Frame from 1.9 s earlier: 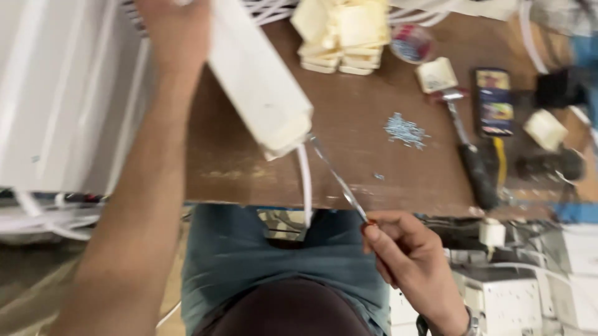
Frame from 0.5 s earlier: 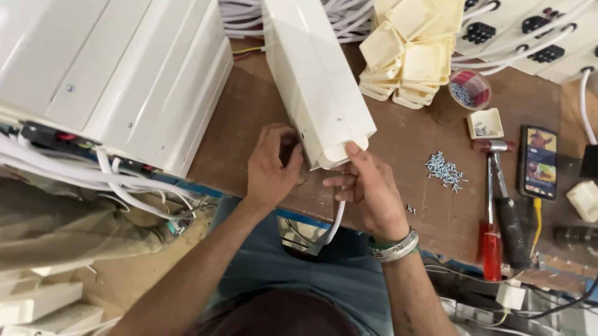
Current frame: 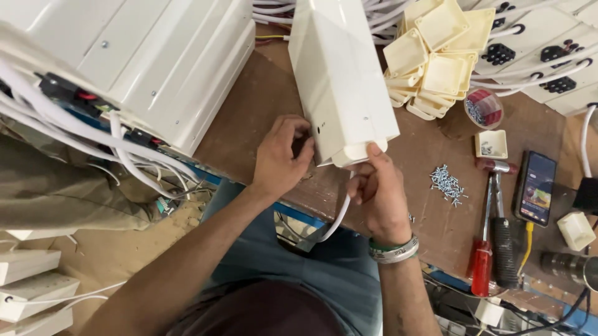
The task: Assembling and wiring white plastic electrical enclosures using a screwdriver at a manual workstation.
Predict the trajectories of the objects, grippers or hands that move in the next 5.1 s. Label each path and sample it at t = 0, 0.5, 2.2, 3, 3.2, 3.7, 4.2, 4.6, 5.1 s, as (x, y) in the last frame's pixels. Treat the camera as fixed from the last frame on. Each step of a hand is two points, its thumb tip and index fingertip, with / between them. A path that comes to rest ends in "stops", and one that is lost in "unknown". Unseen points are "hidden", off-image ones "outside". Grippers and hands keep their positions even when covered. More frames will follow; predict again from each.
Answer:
white enclosure with cream end cap: (341, 79) (344, 68) (114, 274) (129, 275) (131, 287) (86, 320) (79, 331) (69, 329) outside
left hand: (311, 140)/(304, 128) (301, 163)/(294, 148) (110, 293)/(150, 265) (178, 254)/(175, 249) (173, 262)/(170, 262) (132, 304)/(130, 308) outside outside outside
right hand: (376, 146)/(354, 155) (372, 157)/(361, 160) outside outside outside outside/(171, 335) outside/(172, 333) outside/(170, 333) outside/(167, 326)

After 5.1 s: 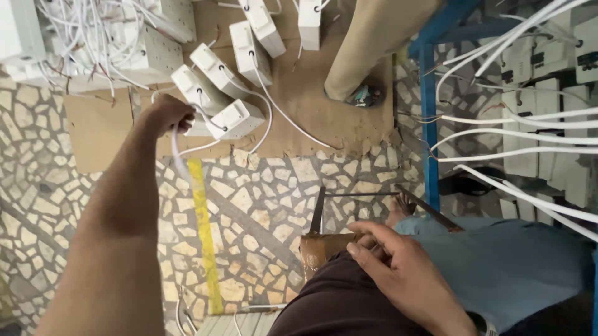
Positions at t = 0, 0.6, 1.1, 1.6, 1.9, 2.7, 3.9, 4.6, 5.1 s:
white enclosure with cream end cap: (235, 119) (244, 136) hidden hidden hidden hidden hidden hidden hidden
left hand: (193, 107)/(192, 116) (211, 12)/(214, 1) (432, 228)/(443, 219) outside outside outside outside outside outside
right hand: (350, 246)/(351, 227) (369, 248)/(367, 223) (459, 291)/(458, 275) outside outside outside outside unknown

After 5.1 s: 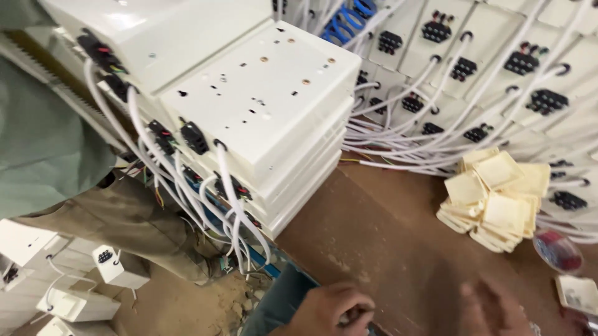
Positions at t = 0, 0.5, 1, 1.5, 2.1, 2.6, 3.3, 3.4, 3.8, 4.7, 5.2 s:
white enclosure with black terminal block: (262, 103) (267, 99) (269, 98) (354, 130) (388, 230) (375, 225) (431, 242) (437, 246) (436, 248) (423, 242) (427, 244)
left hand: (370, 317)/(366, 308) (243, 179)/(244, 175) (251, 161)/(263, 174) (355, 283)/(361, 262) (344, 285)/(359, 245) (357, 244)/(331, 210) (383, 301)/(385, 274) (367, 317)/(367, 303) (361, 289)/(363, 280) (381, 300)/(383, 269) (378, 308)/(384, 267)
right hand: (467, 290)/(480, 282) (331, 218)/(327, 193) (324, 114)/(285, 125) (415, 175)/(386, 147) (436, 263)/(406, 242) (412, 253)/(385, 244) (423, 321)/(469, 282) (396, 318)/(467, 283) (390, 312)/(481, 299) (401, 311)/(473, 289) (401, 312)/(475, 291)

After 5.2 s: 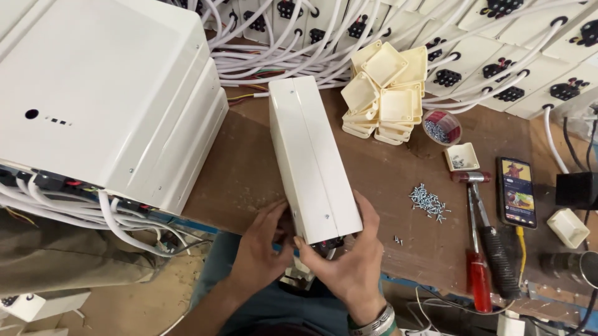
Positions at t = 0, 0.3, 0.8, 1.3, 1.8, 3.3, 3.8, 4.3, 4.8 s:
white enclosure with black terminal block: (314, 163) (314, 162) (310, 156) (312, 156) (310, 154) (310, 153) (312, 152) (316, 150) (311, 147)
left hand: (291, 240)/(285, 201) (292, 251)/(284, 200) (294, 250)/(278, 199) (297, 243)/(281, 198) (292, 244)/(284, 197) (297, 245)/(283, 198) (300, 245)/(284, 196) (304, 233)/(317, 207) (306, 231)/(314, 207)
right hand: (300, 238)/(358, 191) (302, 244)/(357, 189) (296, 243)/(351, 187) (294, 239)/(350, 190) (298, 246)/(337, 200) (308, 245)/(339, 256) (308, 244)/(335, 244) (311, 245)/(333, 247) (309, 246)/(331, 250)

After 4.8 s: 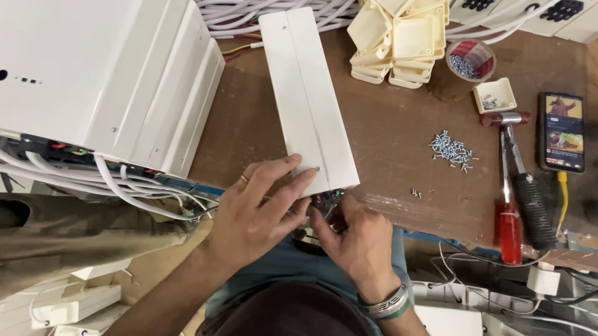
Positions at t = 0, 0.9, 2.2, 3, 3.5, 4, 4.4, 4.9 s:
white enclosure with black terminal block: (308, 103) (310, 103) (313, 106) (312, 106) (319, 95) (324, 102) stops
left hand: (305, 196)/(310, 171) (306, 198)/(308, 173) (293, 209)/(287, 200) (292, 206)/(287, 201) (308, 210)/(306, 202) (298, 176)/(296, 170) (300, 161)/(295, 157) (300, 160)/(295, 157)
right hand: (313, 212)/(337, 214) (317, 213)/(338, 212) (313, 207)/(339, 206) (312, 208)/(338, 204) (324, 194)/(347, 197) (380, 179)/(381, 171) (392, 30)/(406, 26) (383, 31)/(401, 28)

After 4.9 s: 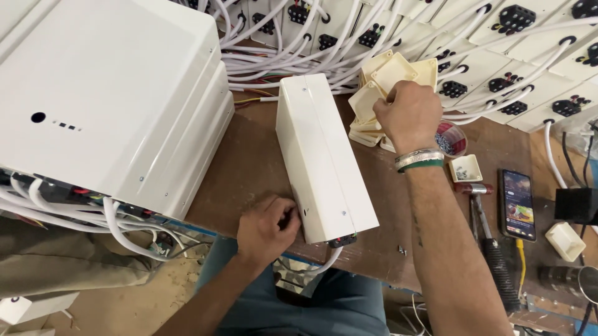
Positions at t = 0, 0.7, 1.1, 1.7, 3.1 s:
red-handled screwdriver: (482, 267) (482, 267) (482, 267) (482, 267) (489, 297)
cream plastic end cap: (404, 105) (379, 227) (378, 234) (341, 330) (339, 325)
left hand: (296, 210)/(291, 207) (296, 216)/(292, 212) (290, 219)/(287, 213) (347, 335)/(359, 297) (331, 297)/(362, 319)
right hand: (377, 103)/(392, 102) (395, 219)/(401, 213) (386, 234)/(397, 221) outside/(356, 332) (491, 310)/(481, 293)

